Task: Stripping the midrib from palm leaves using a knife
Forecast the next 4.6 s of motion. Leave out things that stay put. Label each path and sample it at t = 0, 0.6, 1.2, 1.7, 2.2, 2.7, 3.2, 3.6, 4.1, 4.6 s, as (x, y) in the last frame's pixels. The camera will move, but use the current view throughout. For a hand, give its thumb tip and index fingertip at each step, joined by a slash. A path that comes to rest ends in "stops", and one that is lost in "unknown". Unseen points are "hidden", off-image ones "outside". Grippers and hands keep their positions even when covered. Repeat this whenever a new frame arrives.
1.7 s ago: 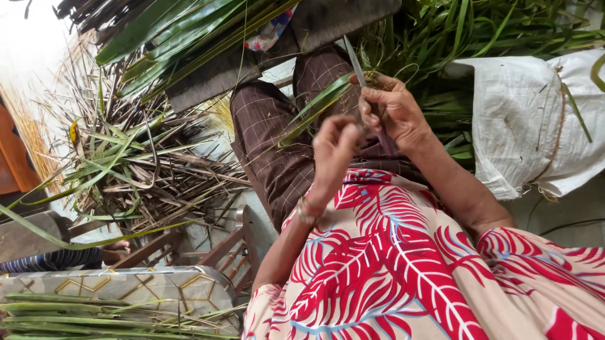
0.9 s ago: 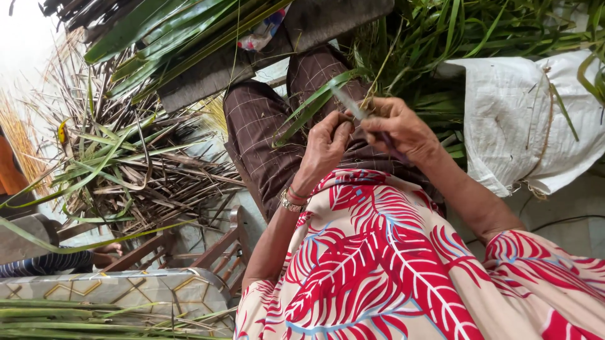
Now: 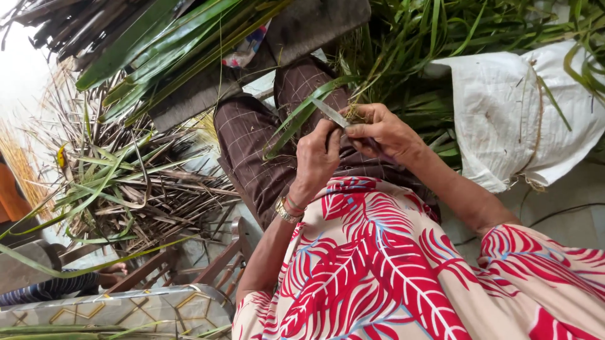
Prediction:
knife with purple handle: (350, 128) (404, 72) (391, 86) (375, 99) (440, 73) (373, 103) (398, 78) (465, 22) (460, 68) (454, 78)
thin yellow palm midrib: (364, 94) (368, 103) (355, 85) (379, 81) (365, 93) (374, 90) (362, 110) (293, 126) hidden hidden
left hand: (337, 134)/(336, 131) (338, 141)/(337, 144) (338, 120)/(336, 120) (350, 127)/(352, 130) (334, 142)/(338, 148) (346, 134)/(348, 143) (330, 153)/(334, 160) (282, 188)/(283, 186) (157, 233)/(167, 227) (214, 223)/(204, 219)
right hand: (352, 130)/(341, 117) (397, 61)/(390, 60) (392, 88)/(382, 72) (375, 103)/(361, 99) (436, 41)/(431, 45) (377, 106)/(363, 102) (397, 68)/(383, 60) outside (455, 47)/(448, 47) (442, 62)/(440, 60)

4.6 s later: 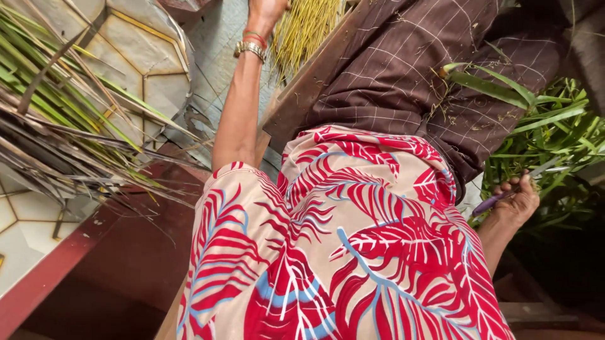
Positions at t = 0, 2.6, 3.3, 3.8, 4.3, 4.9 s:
knife with purple handle: (515, 187) (534, 179) (576, 183) (587, 132) (579, 137) (561, 145)
right hand: (530, 173)/(530, 170) (542, 169)/(533, 169) (573, 182)/(570, 175) (574, 142)/(573, 132) (568, 147)/(567, 139) (549, 156)/(549, 149)

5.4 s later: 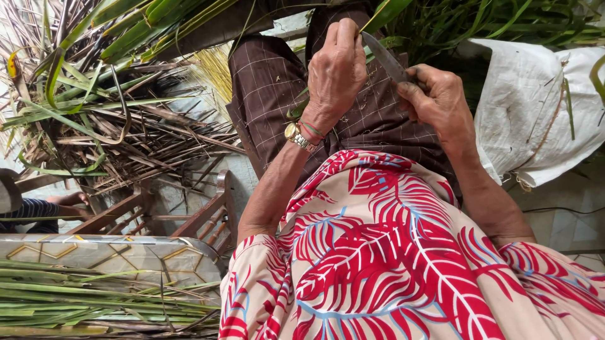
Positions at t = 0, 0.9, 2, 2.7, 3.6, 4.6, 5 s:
knife with purple handle: (400, 76) (424, 39) (451, 76) (488, 19) (415, 61) (432, 41) (492, 18)
green palm leaf with midrib: (388, 11) (445, 1) outside outside (421, 22) (417, 45) (407, 56)
left hand: (357, 39)/(354, 37) (380, 72)/(377, 72) (384, 53)/(384, 43) (401, 24)/(411, 23) (384, 82)/(391, 88) (356, 110)/(358, 118) (310, 131)/(309, 136)
right hand: (403, 91)/(398, 87) (420, 45)/(417, 47) (460, 42)/(442, 46) (465, 19)/(469, 23) (410, 62)/(408, 45) (431, 37)/(423, 29) outside

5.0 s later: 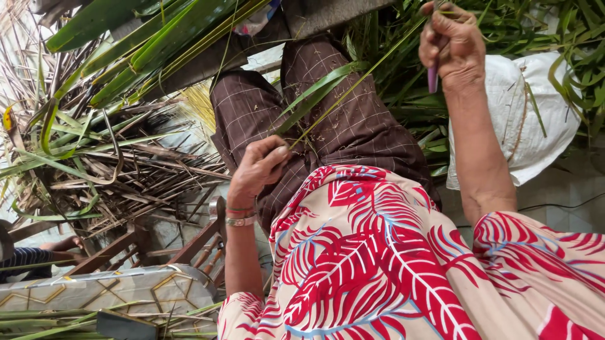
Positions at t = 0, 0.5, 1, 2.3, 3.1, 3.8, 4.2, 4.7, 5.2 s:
knife with purple handle: (434, 36) (511, 32) (450, 41) (364, 65) (418, 46) (302, 125) (316, 79) (320, 99) (345, 64)
green palm leaf with midrib: (364, 76) (361, 81) (298, 53) (350, 69) (333, 82) (191, 113) (238, 120) (294, 113) (291, 123)
left hand: (285, 151)/(285, 156) (221, 160)/(223, 163) (261, 126)/(262, 125) (321, 98)/(322, 98) (256, 146)/(258, 144) (72, 149)/(63, 146) (202, 148)/(202, 143) (291, 119)/(295, 121) (283, 134)/(283, 135)
right hand: (435, 12)/(429, 8) outside (448, 37)/(451, 22) (361, 65)/(355, 52) (426, 16)/(417, 8) (305, 134)/(282, 108) (313, 79)/(304, 71) (319, 106)/(319, 91) (342, 52)/(334, 54)

